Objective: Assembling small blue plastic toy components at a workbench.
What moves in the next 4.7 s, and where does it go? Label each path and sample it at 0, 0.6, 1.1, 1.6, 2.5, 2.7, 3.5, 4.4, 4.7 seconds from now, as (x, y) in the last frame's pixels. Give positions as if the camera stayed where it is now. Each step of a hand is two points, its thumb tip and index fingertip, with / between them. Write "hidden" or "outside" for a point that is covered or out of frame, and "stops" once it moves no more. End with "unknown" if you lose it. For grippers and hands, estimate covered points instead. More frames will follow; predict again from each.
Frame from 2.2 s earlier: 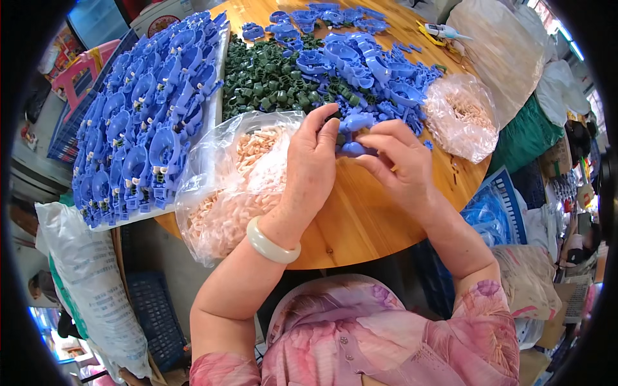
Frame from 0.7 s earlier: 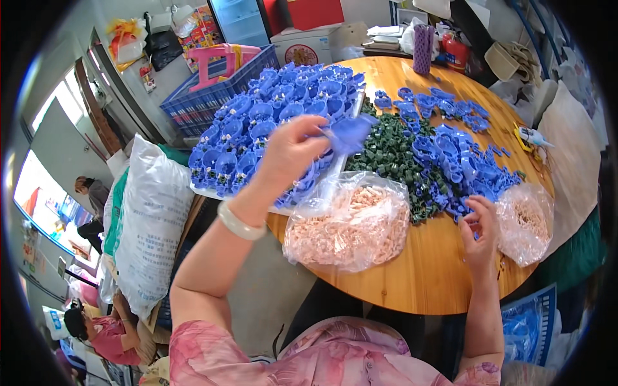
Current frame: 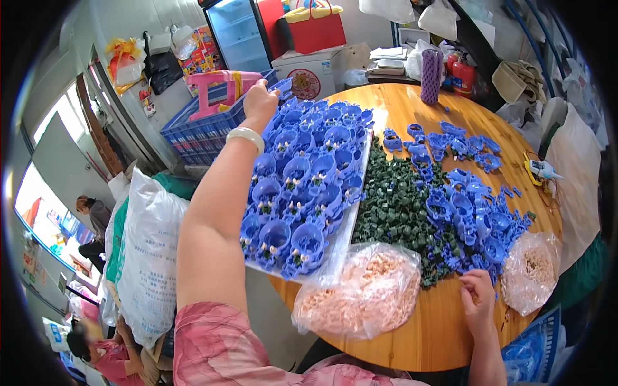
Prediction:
blue plastic toy shell: (280, 88) (311, 98) hidden hidden hidden hidden hidden hidden hidden
blue plastic toy shell: hidden hidden hidden (457, 215) (466, 261) (457, 267) (432, 237) (455, 258) (450, 254)
small dark green plastic insert: hidden hidden hidden hidden hidden hidden (433, 279) (451, 277) (448, 275)
left hand: (278, 91)/(265, 82) (308, 98)/(298, 93) (348, 95)/(344, 87) (444, 216)/(451, 213) (465, 274)/(467, 236) (458, 278)/(455, 243) (424, 241)/(428, 225) (446, 270)/(452, 243) (442, 266)/(449, 242)
right hand: (466, 289)/(464, 282) (461, 291)/(459, 287) (457, 289)/(456, 283) (464, 284)/(463, 278) (467, 278)/(470, 256) (458, 286)/(463, 262) (440, 282)/(439, 279) (458, 276)/(462, 273) (484, 250)/(479, 251)

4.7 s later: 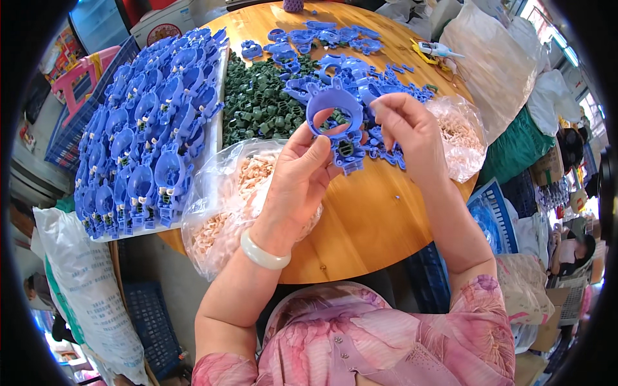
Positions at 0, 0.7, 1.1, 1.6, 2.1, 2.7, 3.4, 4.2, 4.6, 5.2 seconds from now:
blue plastic toy shell: (336, 124) (377, 161) (343, 134) (337, 129) (358, 147) (355, 139) (350, 136) (353, 138) (353, 136) (353, 143)
small dark green plastic insert: (345, 149) (385, 194) (360, 164) (350, 153) (364, 176) (366, 176) hidden hidden hidden (363, 169)
tiny peach plastic peg: hidden hidden hidden (371, 125) (359, 162) (359, 163) (357, 163) (355, 165) (358, 162) (359, 167)
left hand: (329, 137)/(331, 112) (365, 188)/(381, 125) (336, 156)/(339, 115) (327, 139)/(332, 119) (346, 156)/(356, 132) (352, 162)/(355, 126) (367, 179)/(338, 106) (369, 183)/(341, 108) (365, 179)/(345, 111) (355, 164)/(350, 128)
right hand: (380, 109)/(374, 112) (262, 172)/(259, 168) (300, 123)/(294, 124) (387, 131)/(382, 114) (379, 167)/(371, 160) (379, 173)/(368, 161) (374, 168)/(374, 163) (368, 171)/(371, 167) (370, 169)/(371, 163) (441, 138)/(437, 128)

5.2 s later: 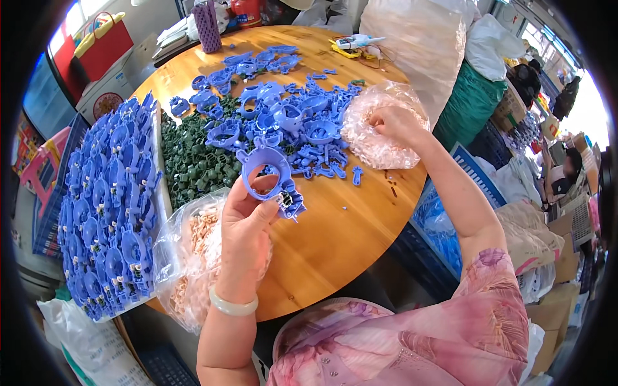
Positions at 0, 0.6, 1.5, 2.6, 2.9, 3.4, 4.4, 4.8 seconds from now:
blue plastic toy shell: (269, 179) (270, 178) (278, 187) (287, 195) (285, 188) (306, 190) (308, 181) (289, 188)
small dark green plastic insert: (287, 201) (287, 201) (298, 197) hidden hidden (303, 211) (281, 202) (273, 199)
tiny peach plastic peg: (283, 200) (286, 202) (291, 205) (302, 211) (299, 208) (295, 202) hidden hidden
tiny peach plastic peg: hidden (370, 113) (297, 183) (296, 191) (297, 192) (315, 204) hidden hidden
left hand: (275, 200)/(264, 165) (272, 198)/(264, 167) (297, 217)/(269, 165) (306, 222)/(276, 167) (304, 218)/(273, 165) (280, 193)/(286, 175) (316, 219)/(324, 190) (259, 184)/(270, 168)
right hand: (379, 130)/(372, 121) (374, 115)/(366, 111) (309, 179)/(303, 160) (304, 194)/(307, 191) (304, 195)/(308, 192) (296, 156)/(293, 160) (300, 164)/(297, 172) (300, 178)/(313, 185)

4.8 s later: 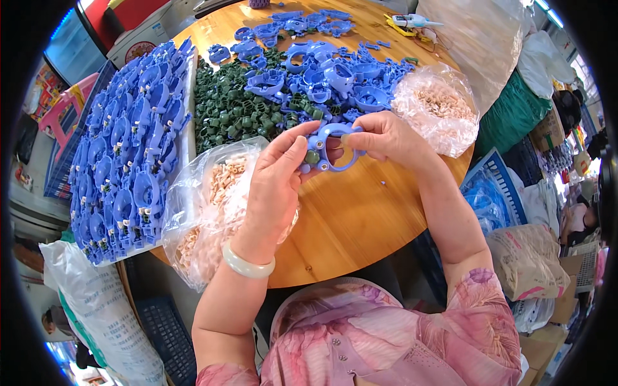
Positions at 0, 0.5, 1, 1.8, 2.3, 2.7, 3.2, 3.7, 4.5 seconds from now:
blue plastic toy shell: (331, 148) (324, 143) (308, 132) (322, 138) (317, 134) (323, 145) (331, 159) (333, 161) (324, 146)
small dark green plastic insert: (312, 156) (304, 152) (288, 144) (307, 150) (306, 150) (310, 153) (315, 159) (317, 160) (306, 153)
small blue plastic toy arm: hidden hidden (386, 147) (336, 158) (315, 151) (321, 137) (315, 146) (318, 146) (315, 133)
left hand: (300, 137)/(314, 123) (296, 135)/(314, 122) (272, 128)/(287, 112) (294, 136)/(303, 117) (292, 135)/(298, 115) (296, 136)/(306, 118) (304, 141)/(317, 127) (307, 141)/(319, 127) (293, 136)/(305, 124)
right hand: (344, 140)/(356, 151) (338, 125)/(355, 142) (389, 151)/(392, 142) (356, 165)/(347, 154) (325, 162)/(318, 146) (333, 144)/(323, 127) (339, 149)/(325, 141) (337, 151)/(325, 140) (379, 155)/(371, 142)

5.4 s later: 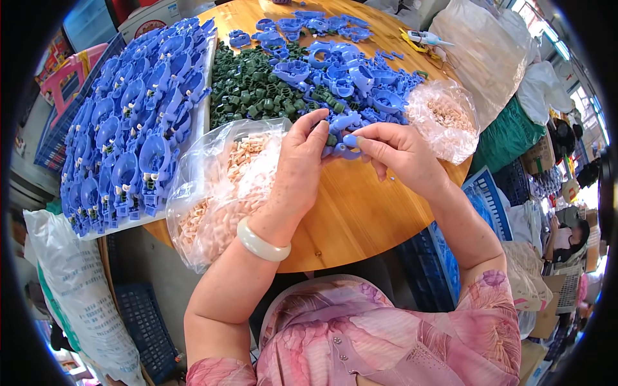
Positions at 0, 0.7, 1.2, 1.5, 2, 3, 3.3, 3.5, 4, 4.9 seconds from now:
blue plastic toy shell: (345, 133) (342, 132) (338, 130) (339, 128) (342, 132) (362, 119) (305, 100) (159, 36) (123, 51) hidden
left hand: (322, 121)/(330, 113) (319, 122)/(328, 115) (318, 117)/(324, 110) (318, 120)/(322, 109) (322, 125)/(323, 113) (329, 125)/(335, 108) (263, 115)/(267, 91) (140, 48)/(144, 37) (124, 51)/(113, 44) (199, 38)/(199, 23)
right hand: (360, 142)/(351, 143) (354, 146)/(350, 145) (352, 149)/(349, 135) (350, 149)/(346, 134) (352, 158)/(346, 141) (379, 130)/(374, 96) (367, 124)/(362, 89) (365, 129)/(355, 121) (363, 135)/(356, 130) (367, 122)/(360, 115)

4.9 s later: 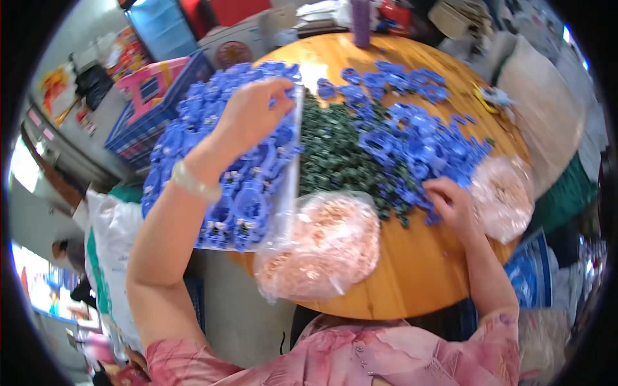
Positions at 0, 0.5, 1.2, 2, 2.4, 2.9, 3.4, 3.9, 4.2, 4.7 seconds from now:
blue plastic toy shell: hidden (433, 144) (446, 236) (421, 236) (390, 178) (382, 186) (391, 190) stops
left hand: (291, 107)/(290, 89) (430, 233)/(432, 216) (419, 227)/(415, 186) (404, 212)/(430, 220) (359, 167)/(397, 160) (355, 174)/(386, 172) (364, 183)/(391, 180) (364, 187)/(392, 180) (371, 189)/(390, 181) (371, 188)/(390, 179)
right hand: (432, 198)/(428, 190) (436, 162)/(439, 142) (457, 211)/(439, 210) (428, 210)/(420, 209) (426, 172)/(419, 170) (408, 224)/(409, 217) (408, 220)/(405, 212) (403, 224)/(404, 218) stops

